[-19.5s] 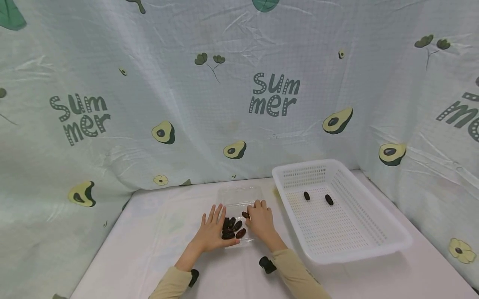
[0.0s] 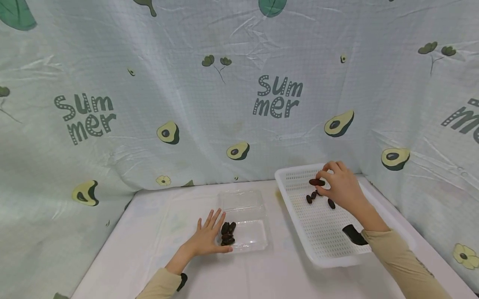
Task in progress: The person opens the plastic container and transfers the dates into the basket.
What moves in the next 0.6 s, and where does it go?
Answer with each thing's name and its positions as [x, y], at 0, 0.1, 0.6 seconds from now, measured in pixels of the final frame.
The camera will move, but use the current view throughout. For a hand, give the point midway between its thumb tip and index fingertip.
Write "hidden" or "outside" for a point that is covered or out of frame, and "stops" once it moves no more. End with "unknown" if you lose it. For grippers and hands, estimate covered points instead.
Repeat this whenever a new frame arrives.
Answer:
reddish-brown date: [317, 182] [321, 179] [326, 178]
right hand: [314, 184] [318, 182] [324, 179]

